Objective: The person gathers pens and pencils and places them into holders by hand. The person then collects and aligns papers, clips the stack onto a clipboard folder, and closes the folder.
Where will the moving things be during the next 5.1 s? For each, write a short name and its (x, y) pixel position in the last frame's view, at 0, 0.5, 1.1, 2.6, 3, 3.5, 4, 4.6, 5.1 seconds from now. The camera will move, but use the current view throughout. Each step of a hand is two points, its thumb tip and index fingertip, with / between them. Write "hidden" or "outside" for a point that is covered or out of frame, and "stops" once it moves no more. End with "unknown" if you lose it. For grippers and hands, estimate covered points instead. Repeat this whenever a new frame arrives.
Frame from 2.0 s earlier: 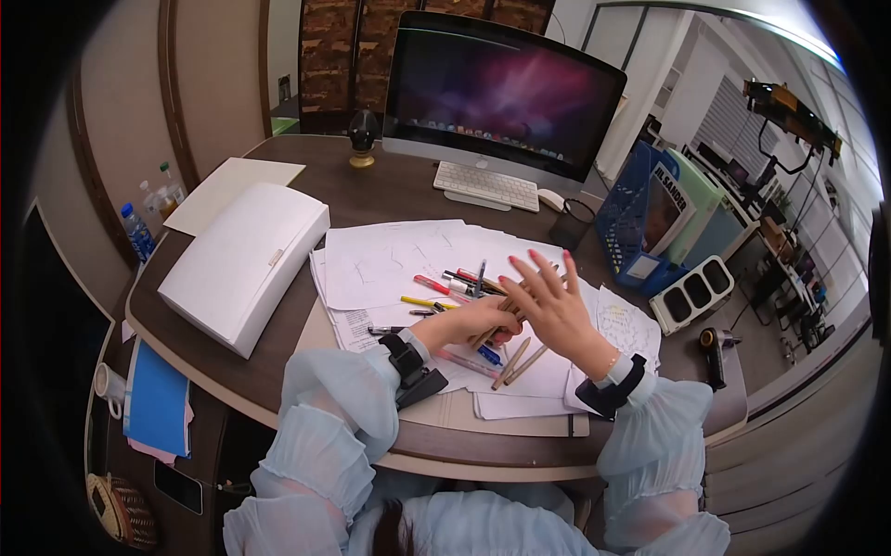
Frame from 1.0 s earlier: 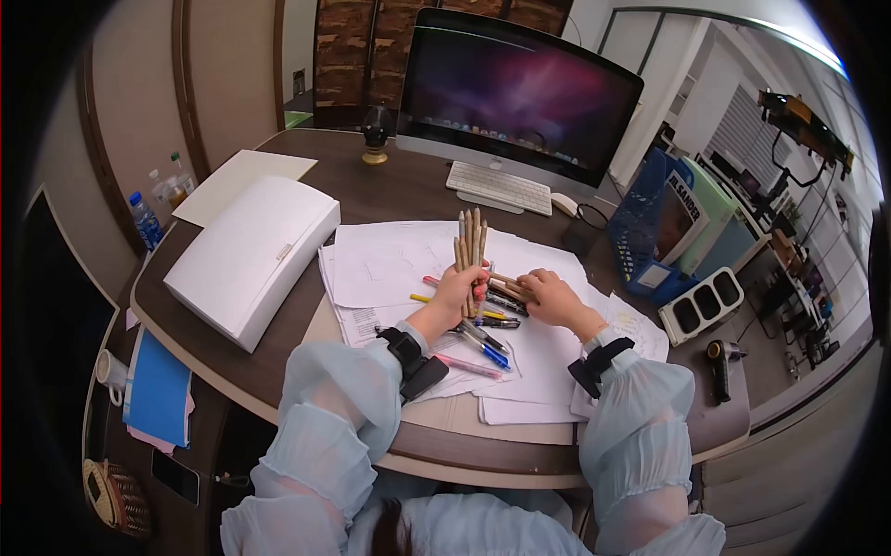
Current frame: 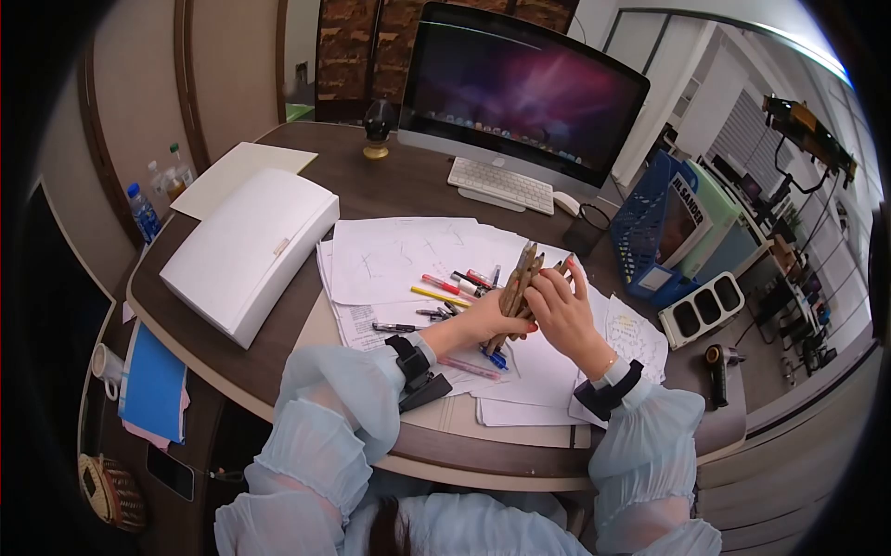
bunch of brown wooden pencils: (517, 289) (543, 337) (538, 332) (525, 332) (524, 332) (524, 331) (527, 332) (531, 328) (525, 334)
small bunch of brown pencils: hidden hidden hidden (591, 343) (650, 327) (730, 291) (716, 280) hidden hidden
left hand: (535, 323)/(531, 315) (547, 365)/(551, 337) (537, 357)/(543, 335) (536, 347)/(531, 333) (539, 347)/(534, 338) (536, 349)/(531, 336) (537, 348)/(534, 334) (543, 345)/(541, 335) (542, 341)/(541, 332)
right hand: (536, 304)/(532, 295) (546, 346)/(565, 288) (534, 341)/(535, 312) (584, 333)/(585, 332) (651, 322)/(649, 320) (726, 290)/(731, 288) (713, 275)/(721, 269) (542, 332)/(536, 315) (598, 313)/(596, 308)

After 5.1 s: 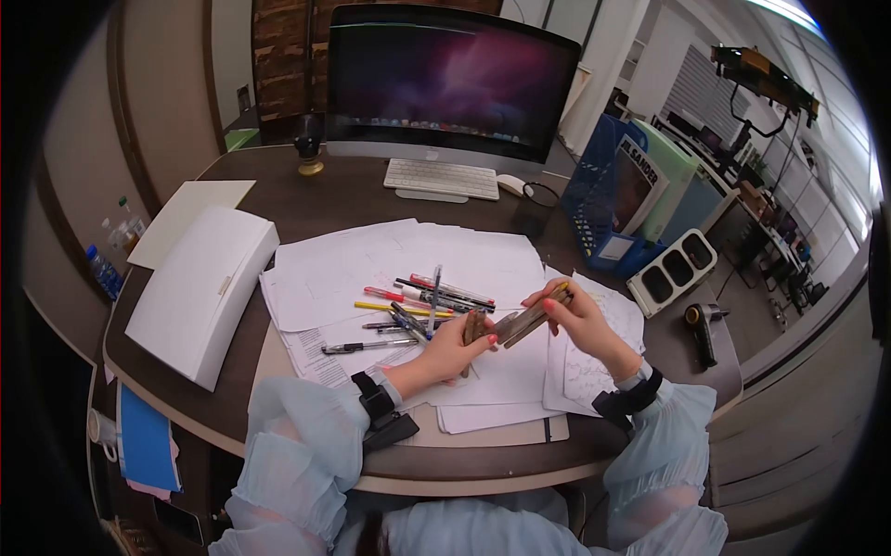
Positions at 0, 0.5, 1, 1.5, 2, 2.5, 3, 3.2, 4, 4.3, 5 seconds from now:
bunch of brown wooden pencils: (475, 334) (470, 333) (472, 335) (478, 341) (500, 328) (507, 341) (663, 280) (661, 281) hidden hidden hidden
small bunch of brown pencils: (532, 317) (682, 260) hidden hidden hidden hidden hidden hidden hidden hidden hidden
bunch of assorted pens: (420, 306) (420, 306) (420, 306) (420, 306) (420, 306) (420, 306) (420, 306) (420, 306) (420, 306) (420, 313) (402, 322)
left hand: (494, 339)/(492, 328) (490, 337)/(488, 328) (492, 340)/(491, 331) (491, 362)/(491, 344) (499, 362)/(497, 337) (502, 367)/(500, 327) (502, 362)/(498, 329) (502, 360)/(498, 336) (498, 346)/(495, 333) (375, 243)/(388, 255) (339, 237)/(359, 249)
right hand: (548, 301)/(544, 296) (681, 260)/(685, 255) (549, 312)/(548, 281) (469, 354)/(470, 326) (506, 315)/(509, 309) (494, 356)/(493, 346) (656, 275)/(659, 274) (655, 280)/(659, 276) (539, 313)/(539, 288) (431, 304)/(451, 276) (407, 331)/(401, 279)

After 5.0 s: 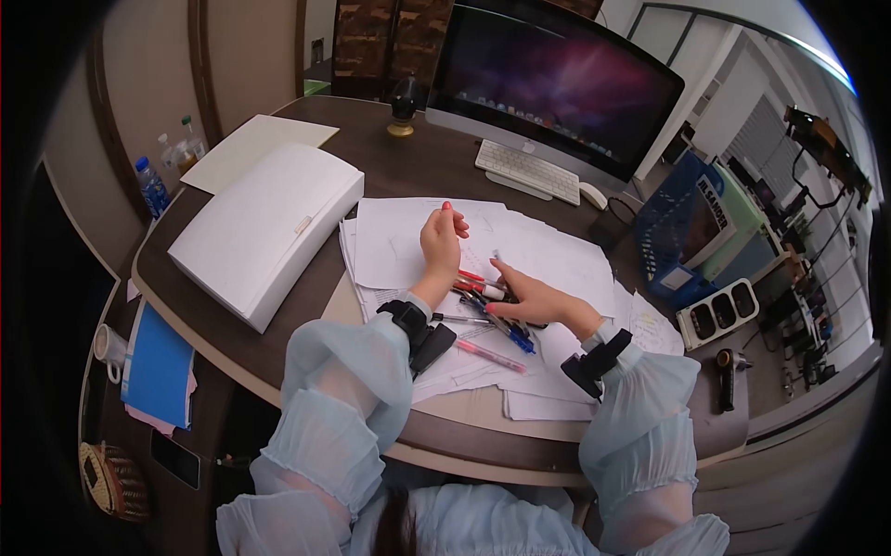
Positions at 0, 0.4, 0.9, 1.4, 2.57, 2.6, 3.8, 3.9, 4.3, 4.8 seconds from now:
bunch of assorted pens: (482, 302) (465, 316) (467, 312) (581, 287) (557, 300) (557, 301) (565, 297) (564, 297) (591, 301) (591, 304)
left hand: (446, 205)/(461, 221) (442, 203)/(459, 221) (455, 184)/(470, 203) (560, 284)/(550, 253) (555, 349)/(556, 303) (553, 349)/(553, 309) (552, 323)/(552, 297) (552, 316)/(550, 295) (555, 304)/(548, 291) (561, 311)/(552, 301)
right hand: (493, 312)/(493, 260) (483, 337)/(465, 282) (493, 335)/(470, 282) (561, 305)/(607, 255) (554, 308)/(564, 281) (553, 310)/(562, 283) (565, 298)/(573, 287) (567, 297)/(576, 284) (581, 293)/(590, 282) (586, 288)/(603, 275)

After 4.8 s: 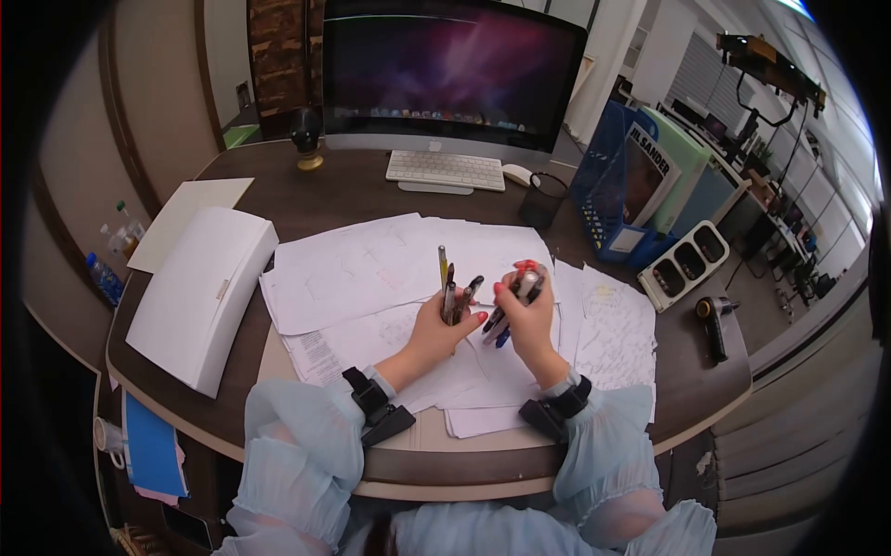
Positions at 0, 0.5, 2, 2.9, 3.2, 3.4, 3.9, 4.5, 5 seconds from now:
bunch of assorted pens: (518, 299) (584, 151) (546, 180) stops
small bunch of dark and yellow pens: (452, 295) (469, 300) (545, 211) hidden hidden hidden hidden hidden hidden
stack of white papers: (418, 292) (418, 292) (418, 292) (418, 292) (418, 292) (418, 292) (431, 299) (439, 285) (452, 289)
right hand: (501, 286)/(519, 266) (572, 131)/(588, 127) (559, 172)/(555, 190) (600, 176)/(606, 168) (628, 324)/(639, 311) (637, 336)/(649, 320) (601, 333)/(622, 314) (593, 299)/(589, 293) (592, 300)/(584, 295)

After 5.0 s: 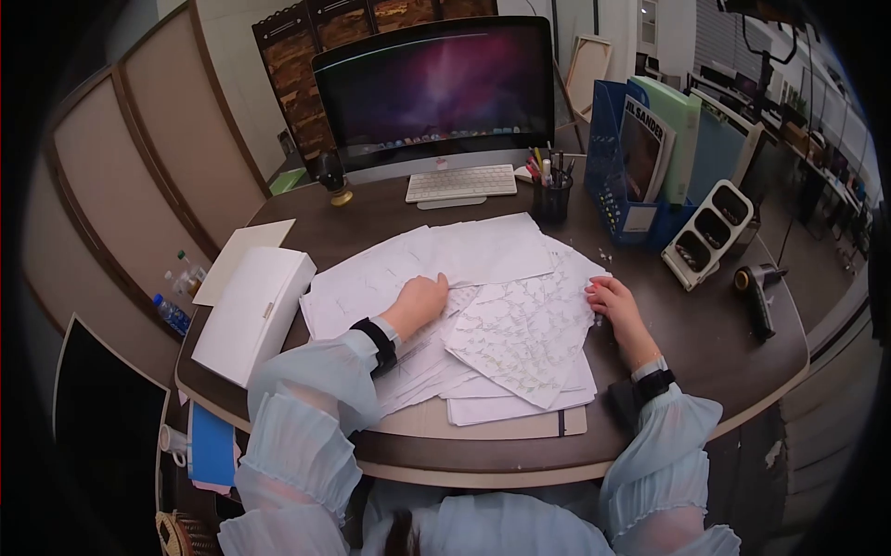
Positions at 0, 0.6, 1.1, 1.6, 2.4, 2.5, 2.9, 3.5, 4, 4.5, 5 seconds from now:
stack of white papers: (466, 292) (431, 148) (508, 251) (536, 304) (543, 293) (556, 259) (584, 252) (607, 248) (530, 251) (396, 321) (386, 306)
left hand: (439, 298)/(433, 287) (379, 175)/(378, 168) (460, 250)/(451, 216) (485, 326)/(486, 275) (501, 303)/(497, 271) (505, 289)/(501, 254) (424, 270)/(410, 244) (321, 316)/(320, 321) (316, 359)/(316, 346) (287, 349)/(311, 349) (305, 359)/(315, 349)
right hand: (597, 286)/(591, 282) (597, 286)/(591, 282) (610, 278)/(599, 268) (581, 301)/(579, 287) (593, 289)/(615, 269) (602, 282)/(613, 269) (610, 280)/(597, 268) (616, 277)/(602, 266) (577, 281)/(568, 257) (421, 303)/(432, 299) (408, 295)/(409, 278)

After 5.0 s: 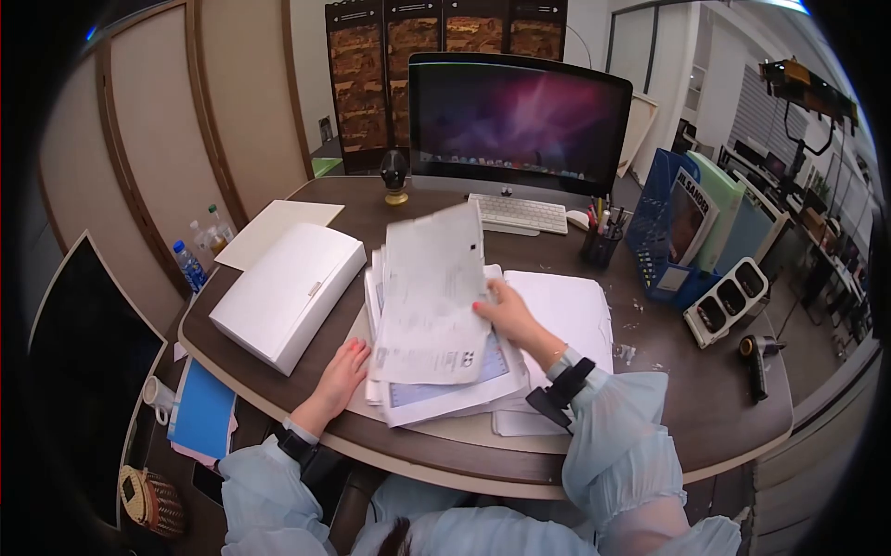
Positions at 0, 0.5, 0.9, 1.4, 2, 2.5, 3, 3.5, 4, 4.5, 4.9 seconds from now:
stack of white papers: (434, 313) (450, 331) (547, 320) (562, 345) (618, 265) (559, 284) (565, 278) (562, 300) (558, 299) (546, 301) (544, 304)
left hand: (352, 347)/(359, 340) (389, 348)/(399, 339) (434, 341)/(430, 321) (509, 334)/(520, 344) (549, 320)/(540, 274) (505, 290)/(498, 260) (522, 291)/(512, 253) (515, 288)/(512, 266) (499, 283)/(444, 210) (455, 251)/(462, 247) (450, 278)/(446, 225)
right hand: (476, 306)/(476, 291) (490, 331)/(506, 312) (589, 332)/(594, 308) (601, 345)/(605, 333) (652, 306)/(660, 288) (613, 286)/(616, 270) (624, 280)/(629, 263) (623, 299)/(626, 274) (614, 298)/(621, 272) (606, 304)/(615, 276) (623, 296)/(631, 274)

